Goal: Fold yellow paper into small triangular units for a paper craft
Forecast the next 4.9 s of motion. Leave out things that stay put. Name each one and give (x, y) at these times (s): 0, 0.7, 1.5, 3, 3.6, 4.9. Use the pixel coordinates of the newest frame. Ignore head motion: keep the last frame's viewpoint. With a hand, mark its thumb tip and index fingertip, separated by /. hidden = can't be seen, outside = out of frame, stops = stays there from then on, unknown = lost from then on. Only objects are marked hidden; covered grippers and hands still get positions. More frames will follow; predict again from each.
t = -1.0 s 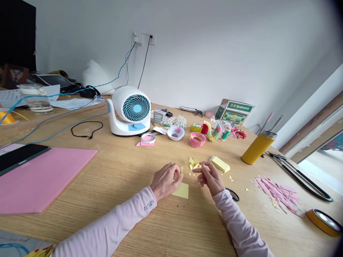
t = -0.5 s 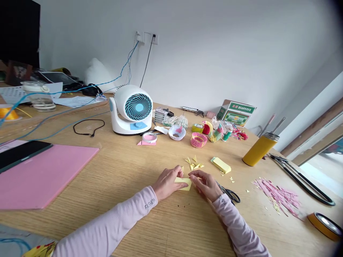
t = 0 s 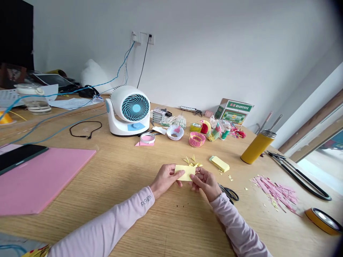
left hand: (187, 172)/(187, 173) (182, 166)/(186, 169) (189, 171)/(188, 173) (190, 175)/(188, 171) (190, 175)/(190, 176) (189, 172)/(187, 176)
right hand: (191, 175)/(193, 174) (193, 177)/(193, 171) (191, 175)/(192, 173) (190, 177)/(192, 179) stops

